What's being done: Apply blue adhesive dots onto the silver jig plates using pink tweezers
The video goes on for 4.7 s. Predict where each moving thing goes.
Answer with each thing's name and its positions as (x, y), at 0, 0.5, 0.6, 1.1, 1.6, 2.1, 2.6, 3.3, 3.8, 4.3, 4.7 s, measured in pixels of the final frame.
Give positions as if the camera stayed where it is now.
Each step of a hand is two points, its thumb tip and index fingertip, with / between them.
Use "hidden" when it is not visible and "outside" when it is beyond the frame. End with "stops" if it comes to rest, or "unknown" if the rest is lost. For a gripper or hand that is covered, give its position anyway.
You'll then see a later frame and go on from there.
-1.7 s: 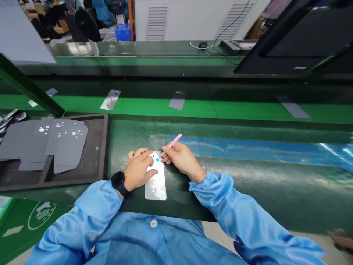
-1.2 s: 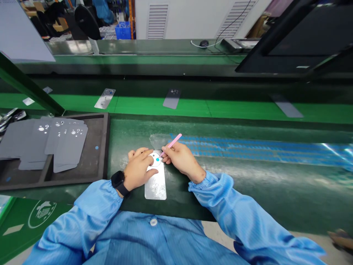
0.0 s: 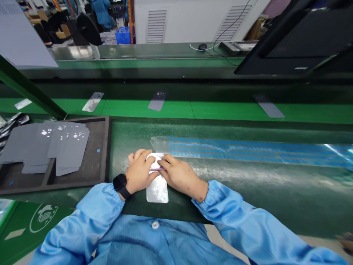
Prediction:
pink tweezers: (159, 169) (158, 169) (159, 169) (157, 133) (151, 109) (146, 85) (200, 127) (181, 129) (180, 130) (175, 142) (173, 143)
silver jig plate: (157, 179) (155, 179) (156, 179) (149, 153) (95, 91) stops
silver jig plate: (158, 101) (158, 101) (158, 101) (158, 101) (145, 98) (136, 96) (163, 175) (165, 173) (164, 174) (161, 176) (161, 176)
blue adhesive dot: hidden hidden hidden (152, 140) (116, 93) hidden hidden hidden hidden hidden hidden
blue adhesive dot: hidden hidden hidden hidden hidden hidden hidden hidden (171, 144) (166, 159) (163, 159)
left hand: (157, 172)/(155, 163) (160, 172)/(156, 161) (160, 173)/(155, 160) (146, 150)/(140, 136) (139, 147)/(139, 140) (135, 141)/(129, 136) (156, 163)/(157, 148) (161, 163)/(166, 154) (163, 172)/(164, 156) (163, 174)/(162, 157) (162, 175)/(160, 160)
right hand: (162, 170)/(158, 166) (160, 169)/(160, 168) (161, 168)/(159, 167) (150, 140)/(147, 133) (129, 105)/(134, 104) (147, 102)/(144, 103) (189, 125)/(185, 133) (170, 132)/(174, 135) (170, 133)/(174, 137) (165, 145)/(169, 151) (164, 146)/(166, 152)

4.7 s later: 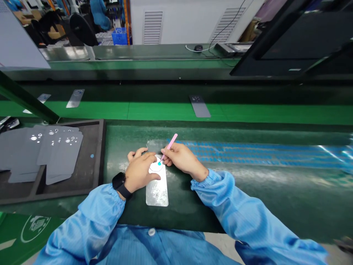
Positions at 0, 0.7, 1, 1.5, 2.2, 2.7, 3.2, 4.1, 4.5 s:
pink tweezers: (169, 146) (168, 147) (168, 147) (161, 174) (166, 160) (156, 88) (164, 101) (179, 139) (180, 137)
silver jig plate: (157, 182) (157, 182) (158, 182) (156, 182) (155, 189) (96, 89) stops
silver jig plate: (200, 106) (200, 106) (200, 106) (200, 106) (200, 106) (162, 110) (154, 118) (156, 182) (154, 182)
left hand: (159, 180)/(156, 164) (159, 179)/(157, 166) (158, 178)/(158, 168) (159, 179)/(157, 165) (159, 178)/(158, 157) (138, 149)/(135, 140) (138, 144)/(128, 136) (154, 176)/(157, 160) (154, 174)/(158, 159)
right hand: (160, 150)/(163, 156) (160, 152)/(162, 156) (160, 151)/(162, 155) (164, 173)/(159, 167) (163, 169)/(159, 155) (146, 100)/(155, 96) (158, 116)/(154, 118) (167, 141)/(171, 144) (168, 140)/(173, 145)

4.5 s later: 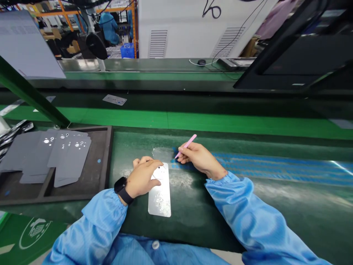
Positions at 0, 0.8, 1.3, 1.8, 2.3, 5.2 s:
pink tweezers: (186, 146) (174, 155) (175, 155) (174, 156) (174, 155) hidden
silver jig plate: (159, 190) (160, 190) (159, 189) (159, 190) (159, 189) (126, 100)
blue adhesive dot: (173, 160) (163, 171) (163, 171) (163, 172) (163, 170) hidden
left hand: (158, 183)/(163, 167) (158, 183)/(160, 171) (158, 183)/(159, 171) (158, 183)/(160, 172) (158, 183)/(163, 177) (80, 151)/(72, 140)
right hand: (174, 148)/(179, 154) (163, 158)/(167, 164) (163, 158)/(167, 164) (162, 158)/(167, 165) (166, 158)/(168, 162) unknown

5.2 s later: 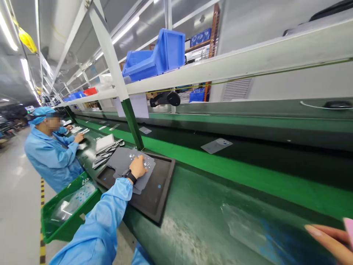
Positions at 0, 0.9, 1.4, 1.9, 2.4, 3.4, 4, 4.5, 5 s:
pink tweezers: hidden (286, 213) (291, 237) (285, 237) (272, 236) (238, 230) (238, 230) (238, 229) (214, 256)
silver jig plate: (142, 174) (193, 229) (210, 263) (208, 254) (207, 257) (207, 253) (208, 252) (210, 254) (206, 253)
blue adhesive dot: hidden hidden hidden (259, 254) (245, 256) (219, 250) hidden hidden hidden
left hand: (145, 171)/(143, 161) outside/(236, 259) (223, 263)/(223, 239) (218, 262)/(220, 238) outside/(214, 235) outside/(214, 239) outside/(217, 252) (216, 264)/(216, 251) (215, 259)/(212, 236)

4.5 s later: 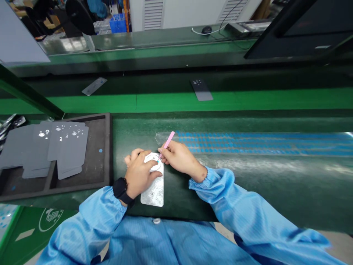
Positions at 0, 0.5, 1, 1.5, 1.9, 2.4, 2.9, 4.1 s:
pink tweezers: (167, 144) (156, 170) (157, 171) (158, 146) (167, 82) (174, 111) (197, 112) (191, 119)
silver jig plate: (153, 180) (149, 184) (148, 185) (151, 176) (119, 85) stops
silver jig plate: (201, 90) (201, 90) (201, 90) (201, 90) (177, 108) (156, 124) (175, 174) (171, 170)
blue adhesive dot: hidden hidden hidden (150, 149) (137, 89) hidden hidden hidden
left hand: (158, 174)/(157, 166) (157, 171)/(153, 159) (157, 170)/(153, 158) (151, 158)/(143, 149) (139, 150)/(138, 146) (138, 144)/(129, 139) (163, 155)/(164, 144) (162, 162)/(165, 149)
right hand: (158, 149)/(161, 153) (161, 171)/(157, 169) (161, 170)/(156, 166) (152, 152)/(148, 144) (157, 91)/(164, 89) (169, 121)/(162, 124) (188, 113)/(187, 119) (180, 125)/(183, 127)

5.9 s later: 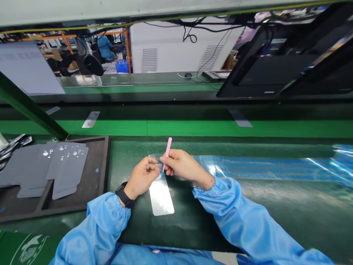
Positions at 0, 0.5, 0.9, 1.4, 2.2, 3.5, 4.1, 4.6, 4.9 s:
pink tweezers: (167, 154) (172, 160) (168, 166) (173, 164) (172, 164) (177, 158) (170, 158) stops
blue adhesive dot: (162, 174) (159, 172) (160, 172) (162, 167) (163, 168) (161, 169) (159, 173) stops
left hand: (163, 171)/(156, 165) (159, 167)/(150, 161) (160, 169)/(150, 163) (160, 169)/(159, 168) (156, 169)/(156, 170) (158, 173)/(159, 171) (153, 176)/(156, 167) (154, 182)/(156, 171) (154, 182)/(156, 171)
right hand: (159, 158)/(163, 165) (165, 169)/(163, 170) (162, 174)/(164, 180) (163, 169)/(159, 172) (167, 169)/(161, 166) (165, 162)/(165, 167) (161, 162)/(164, 166) stops

